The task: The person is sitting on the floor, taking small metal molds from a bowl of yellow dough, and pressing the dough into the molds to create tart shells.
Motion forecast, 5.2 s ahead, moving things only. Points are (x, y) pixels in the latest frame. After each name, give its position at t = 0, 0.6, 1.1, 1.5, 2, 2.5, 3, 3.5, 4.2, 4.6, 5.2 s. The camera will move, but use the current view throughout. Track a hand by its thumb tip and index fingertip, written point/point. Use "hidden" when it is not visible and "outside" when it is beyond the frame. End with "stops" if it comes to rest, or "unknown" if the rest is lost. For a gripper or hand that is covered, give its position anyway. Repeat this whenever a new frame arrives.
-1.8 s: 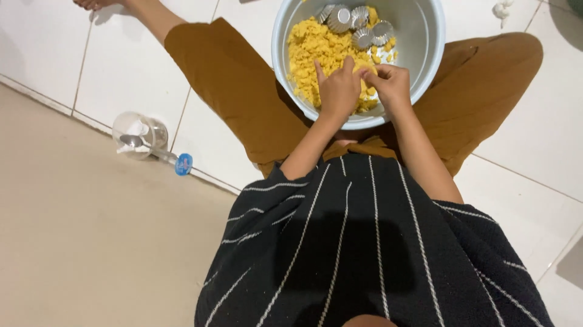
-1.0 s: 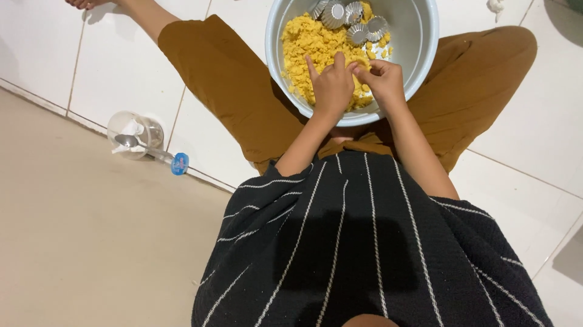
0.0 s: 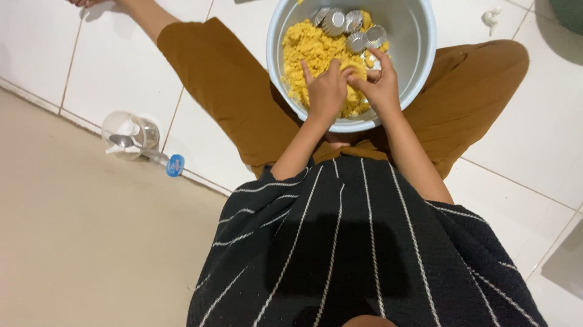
small metal tart mold lined with yellow dough: (353, 74) (357, 76) (353, 74) (351, 76) (342, 78) (341, 75) (347, 69) (347, 66) (347, 71) (344, 77) (342, 85)
left hand: (350, 71)/(341, 68) (354, 71)/(344, 69) (350, 73)/(338, 69) (353, 74)/(349, 69) (345, 76)/(344, 72) (345, 74)/(347, 68) (346, 75)/(349, 67) (345, 78)/(344, 71) (349, 71)/(347, 67) (350, 78)/(350, 71) (346, 85)/(344, 75)
right hand: (354, 79)/(366, 52) (355, 79)/(368, 49) (354, 80)/(369, 48) (354, 79)/(365, 51) (351, 77)/(352, 62) (351, 80)/(358, 59) (355, 73)/(350, 57) (359, 74)/(354, 63) (362, 70)/(360, 51) (369, 68)/(370, 49) (360, 82)/(349, 66)

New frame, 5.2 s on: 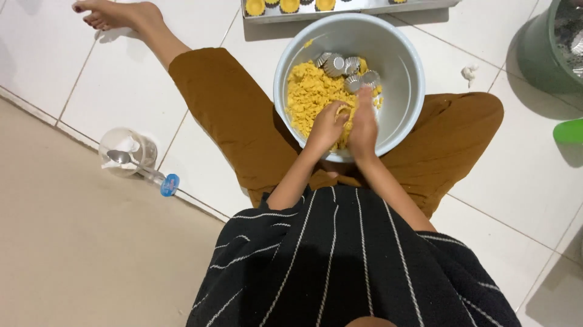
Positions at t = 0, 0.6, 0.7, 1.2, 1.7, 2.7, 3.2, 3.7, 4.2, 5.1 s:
small metal tart mold lined with yellow dough: (343, 113) (342, 104) (342, 106) (353, 105) (349, 92) (358, 105) (372, 116) (355, 102) (351, 105) (364, 108)
left hand: (347, 113)/(346, 104) (346, 119)/(348, 97) (346, 99)/(349, 90) (325, 73)/(351, 83) (333, 75)/(346, 80) (354, 78)/(363, 76) (357, 85)/(377, 93) (349, 77)/(352, 83) (345, 75)/(348, 87) (346, 77)/(365, 85)
right hand: (360, 111)/(350, 97) (345, 107)/(338, 93) (376, 90)/(369, 85) (348, 93)/(349, 69) (438, 68)/(412, 54) (380, 99)/(370, 58) (384, 104)/(368, 78) (358, 95)/(369, 82) (360, 94)/(362, 89) (393, 85)/(363, 63)

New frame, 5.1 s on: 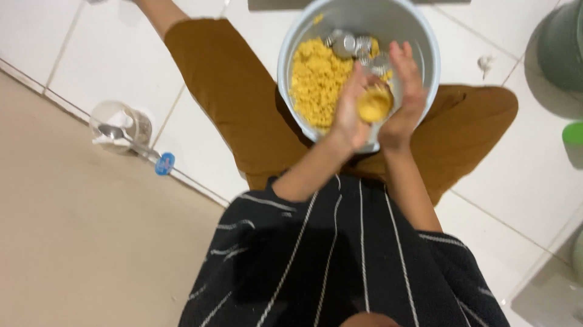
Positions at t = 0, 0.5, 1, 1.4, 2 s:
small metal tart mold lined with yellow dough: (373, 104) (356, 96) stops
left hand: (355, 67)/(375, 76) (324, 59)/(359, 82) (332, 63)/(360, 85) (350, 69)/(359, 76) (349, 77)/(351, 79)
right hand: (410, 83)/(377, 54) (355, 95)/(369, 81) (354, 97)/(372, 95) (359, 94)/(365, 75) (363, 94)/(369, 76)

